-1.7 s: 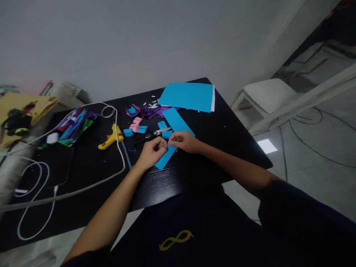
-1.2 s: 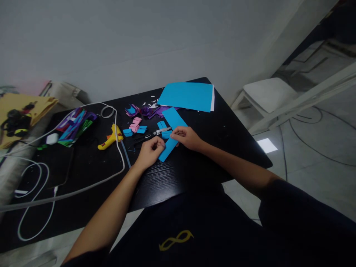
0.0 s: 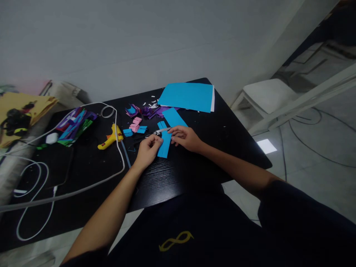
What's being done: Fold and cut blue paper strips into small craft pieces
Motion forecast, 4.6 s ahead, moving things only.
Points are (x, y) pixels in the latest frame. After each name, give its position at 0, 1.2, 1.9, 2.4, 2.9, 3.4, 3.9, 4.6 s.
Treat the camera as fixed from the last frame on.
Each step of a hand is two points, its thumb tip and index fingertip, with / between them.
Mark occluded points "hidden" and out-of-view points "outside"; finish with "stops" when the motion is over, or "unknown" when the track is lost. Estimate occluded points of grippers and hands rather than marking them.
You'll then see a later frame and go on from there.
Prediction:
folded blue paper strip: (164, 145) (167, 141) (168, 150) (169, 151) (167, 152) (162, 153) (163, 129) (163, 132)
left hand: (163, 140)/(161, 144) (166, 142)/(163, 140) (165, 141)/(162, 140) (165, 143)/(164, 141) (164, 141)/(163, 140) (167, 143)/(164, 143) (162, 140)/(156, 133) (166, 140)/(163, 135)
right hand: (172, 139)/(169, 134) (169, 139)/(171, 137) (170, 141)/(170, 137) (171, 141)/(170, 140) (170, 143)/(168, 139) (169, 149)/(167, 141) (170, 138)/(174, 133) (166, 143)/(170, 139)

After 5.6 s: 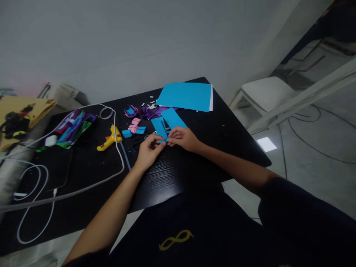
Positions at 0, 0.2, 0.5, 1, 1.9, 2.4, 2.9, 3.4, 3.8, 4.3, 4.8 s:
folded blue paper strip: (160, 130) (160, 130) (160, 130) (161, 131) (161, 131) (161, 130) (162, 130) (163, 131) (164, 135) stops
left hand: (166, 143)/(164, 141) (166, 142)/(163, 142) (166, 142)/(164, 142) (167, 143)/(165, 142) (167, 144)/(166, 142) (167, 144)/(166, 142) (167, 144)/(167, 144) (163, 140)/(157, 139) (166, 140)/(157, 134) stops

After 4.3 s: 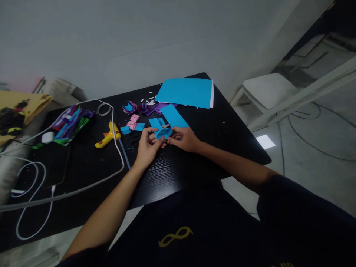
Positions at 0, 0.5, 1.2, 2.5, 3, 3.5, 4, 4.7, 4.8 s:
left hand: (166, 138)/(156, 132) (165, 138)/(157, 132) (165, 139)/(158, 132) (165, 138)/(162, 137) (166, 139)/(161, 136) stops

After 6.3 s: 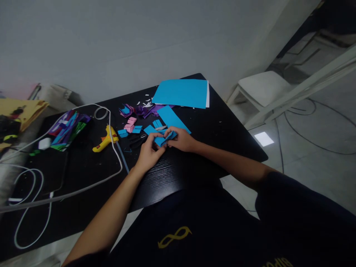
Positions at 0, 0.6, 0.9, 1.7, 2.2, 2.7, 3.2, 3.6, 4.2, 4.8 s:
folded blue paper strip: (163, 138) (166, 134) (162, 133) (161, 136) (162, 137) (159, 137) (159, 137) (158, 136) (155, 137) (155, 137)
left hand: (166, 145)/(163, 138) (164, 143)/(160, 136) (164, 142)/(159, 136) (155, 139)/(148, 128) (155, 142)/(159, 135) (153, 139)/(147, 139) (155, 142)/(147, 129) (156, 141)/(151, 132) (158, 141)/(152, 133) (159, 143)/(154, 132)
right hand: (167, 142)/(165, 137) (165, 139)/(165, 136) (164, 142)/(166, 136) (165, 142)/(166, 136) (166, 143)/(167, 138) (166, 143)/(166, 137) (166, 139)/(166, 135) (166, 140)/(169, 134) (164, 143)/(168, 139) (168, 142)/(165, 145)

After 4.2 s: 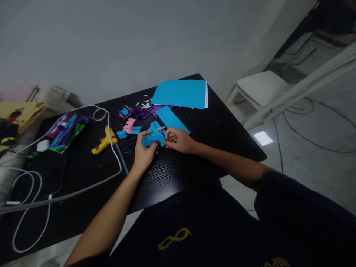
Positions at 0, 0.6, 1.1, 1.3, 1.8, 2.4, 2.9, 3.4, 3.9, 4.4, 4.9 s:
folded blue paper strip: (154, 138) (154, 138) (154, 138) (155, 138) (154, 136) (159, 126) (156, 129) stops
left hand: (157, 142)/(151, 134) (158, 144)/(153, 133) (159, 143)/(153, 133) (159, 143)/(153, 133) (161, 140)/(153, 133) (162, 140)/(162, 143) (160, 141)/(160, 145) stops
right hand: (163, 144)/(167, 139) (167, 142)/(164, 146) (165, 146)/(160, 146) (164, 147)/(160, 146) (164, 143)/(162, 144) (163, 137)/(164, 137) (163, 141)/(163, 140) stops

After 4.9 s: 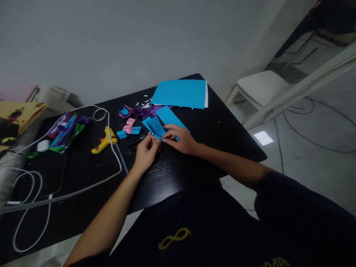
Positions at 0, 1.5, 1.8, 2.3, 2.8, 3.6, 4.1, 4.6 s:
left hand: (161, 139)/(159, 145) (162, 139)/(160, 144) (162, 140)/(160, 144) (161, 138)/(160, 144) (162, 139)/(161, 144) (162, 140)/(162, 144) (161, 138)/(161, 145) (161, 140)/(156, 138)

